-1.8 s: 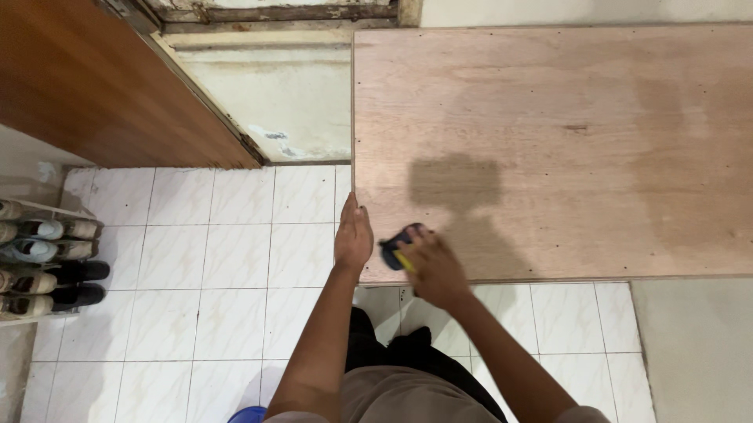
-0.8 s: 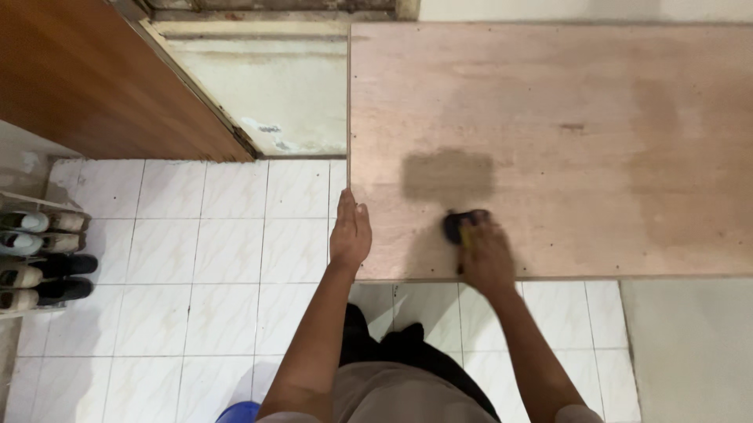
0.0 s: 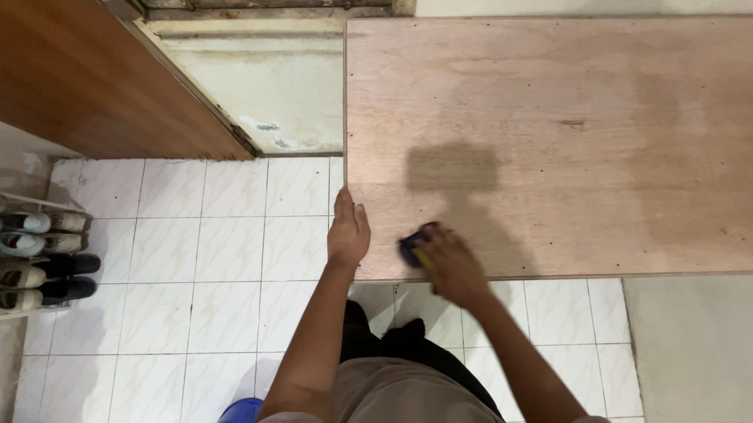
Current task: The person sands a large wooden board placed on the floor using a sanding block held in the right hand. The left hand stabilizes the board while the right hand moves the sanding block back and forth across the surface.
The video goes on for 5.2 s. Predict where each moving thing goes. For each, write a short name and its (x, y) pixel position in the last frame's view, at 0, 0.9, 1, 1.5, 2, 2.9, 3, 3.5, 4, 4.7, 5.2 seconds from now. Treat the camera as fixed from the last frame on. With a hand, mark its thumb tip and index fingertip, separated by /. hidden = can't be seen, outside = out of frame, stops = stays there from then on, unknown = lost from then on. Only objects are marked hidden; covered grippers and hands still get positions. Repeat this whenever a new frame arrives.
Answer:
black and yellow sanding block: (421, 244) (405, 246) (442, 236) (414, 210) (491, 216) (488, 212) (485, 190) (393, 213) (435, 143) (472, 150) (390, 156)
left hand: (360, 205)/(344, 187) (363, 204)/(341, 189) (368, 206)/(343, 187) (368, 209)/(340, 184) (369, 211)/(342, 187) (370, 215)/(356, 188) (370, 216)/(356, 189) (369, 211)/(356, 185) (378, 190)/(366, 157) (381, 159)/(363, 130) (377, 157)/(362, 133)
right hand: (425, 263)/(420, 242) (411, 266)/(405, 241) (448, 259)/(445, 236) (412, 230)/(415, 204) (483, 235)/(489, 208) (478, 231)/(485, 206) (472, 210)/(485, 183) (398, 232)/(391, 208) (424, 157)/(435, 134) (464, 167)/(470, 144) (391, 175)/(387, 153)

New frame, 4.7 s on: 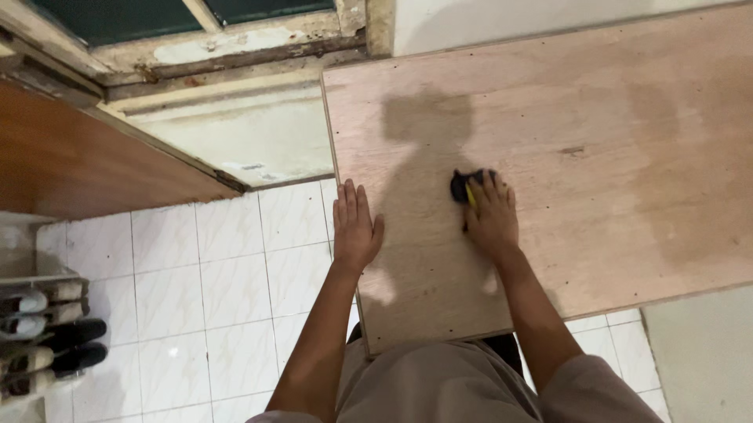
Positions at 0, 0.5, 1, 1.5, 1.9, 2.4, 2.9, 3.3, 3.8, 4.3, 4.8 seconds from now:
black and yellow sanding block: (474, 187) (390, 208) (440, 137) (420, 219) (452, 123) (409, 179) (425, 93) (394, 170) (457, 83) (396, 139) (426, 70)
left hand: (381, 214)/(358, 185) (377, 214)/(357, 187) (380, 214)/(356, 187) (373, 188)/(352, 162) (367, 168)/(345, 143) (369, 167)/(349, 142) (368, 167)/(349, 143) (365, 161)/(346, 140) (370, 119)/(347, 97) (365, 111)/(348, 96) (363, 115)/(347, 94)
right hand: (467, 206)/(471, 180) (394, 228)/(386, 204) (435, 158)/(440, 128) (430, 237)/(419, 211) (446, 143)/(451, 115) (419, 199)/(408, 174) (415, 112)/(423, 87) (404, 190)/(393, 167) (451, 104)/(457, 76) (408, 159)/(396, 137) (417, 88)/(425, 66)

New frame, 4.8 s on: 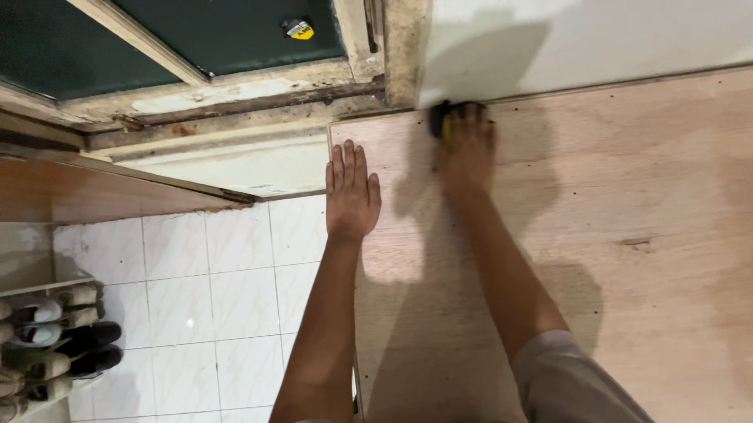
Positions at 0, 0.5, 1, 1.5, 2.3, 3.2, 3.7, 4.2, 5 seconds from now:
black and yellow sanding block: (456, 120) (436, 201) (437, 127) (475, 192) (420, 205) (421, 203) (477, 119) (450, 194) (411, 199)
right hand: (442, 143)/(455, 112) (446, 224)/(435, 198) (430, 147)/(433, 120) (474, 215)/(472, 188) (426, 226)/(420, 202) (423, 224)/(421, 198) (462, 143)/(477, 114) (452, 218)/(448, 190) (419, 222)/(411, 192)

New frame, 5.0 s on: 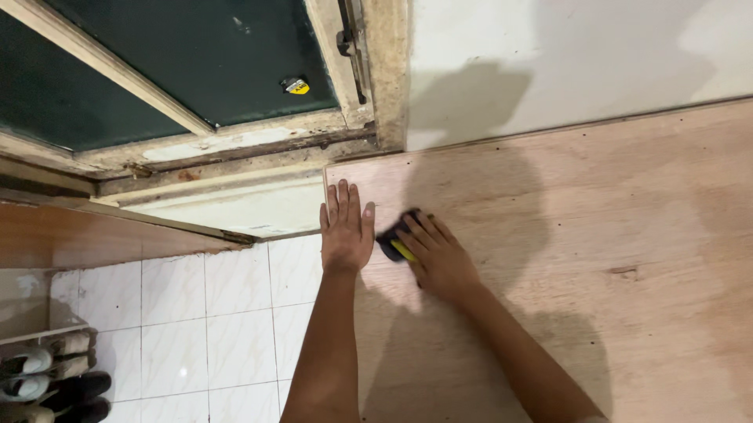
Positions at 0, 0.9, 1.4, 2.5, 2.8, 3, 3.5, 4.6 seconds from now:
black and yellow sanding block: (402, 236) (396, 247) (505, 156) (471, 159) (447, 241) (503, 221) (462, 187) (450, 255)
left hand: (368, 209)/(350, 184) (367, 211)/(350, 186) (371, 215)/(349, 186) (426, 243)/(387, 212) (422, 248)/(391, 222) (426, 250)/(393, 222) (425, 249)/(395, 222) (419, 246)/(392, 221)
right hand: (410, 259)/(402, 229) (403, 273)/(393, 245) (495, 175)/(506, 148) (468, 178)/(473, 151) (454, 263)/(443, 235) (512, 244)/(505, 214) (466, 204)/(460, 181) (461, 276)/(444, 252)

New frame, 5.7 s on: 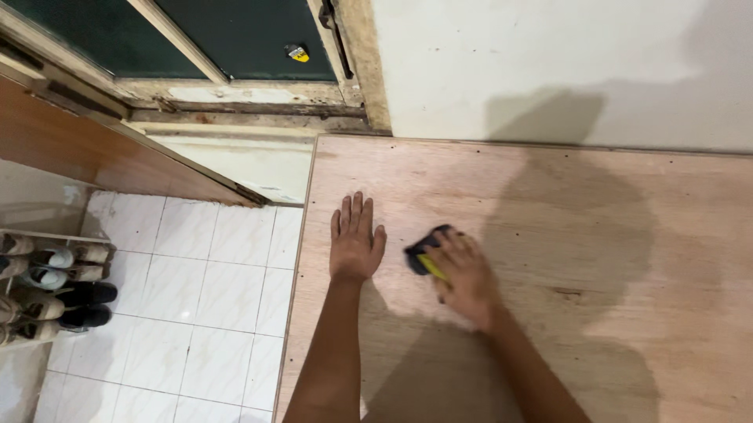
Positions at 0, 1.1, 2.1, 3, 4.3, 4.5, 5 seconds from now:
black and yellow sanding block: (431, 251) (535, 235) (506, 220) (469, 239) (510, 165) (436, 169) (479, 227)
right hand: (435, 275)/(430, 242) (528, 253)/(539, 229) (506, 237)/(510, 214) (471, 265)/(471, 232) (498, 182)/(513, 157) (435, 187)/(436, 163) (480, 243)/(486, 222)

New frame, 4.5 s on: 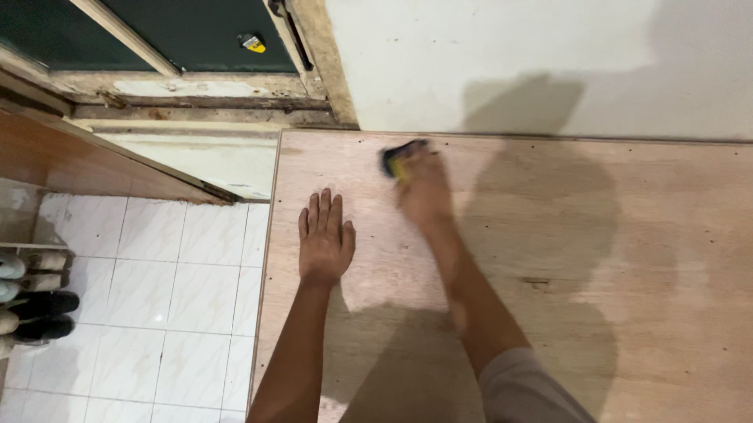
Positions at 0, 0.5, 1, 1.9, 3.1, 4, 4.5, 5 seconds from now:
black and yellow sanding block: (405, 160) (450, 216) (391, 165) (437, 153) (373, 200) (374, 189) (483, 196) (376, 190)
right hand: (405, 178)/(405, 154) (452, 232)/(457, 211) (383, 189)/(390, 160) (424, 171)/(439, 149) (373, 220)/(373, 195) (373, 210)/(372, 184) (479, 213)/(484, 191) (378, 209)/(375, 186)

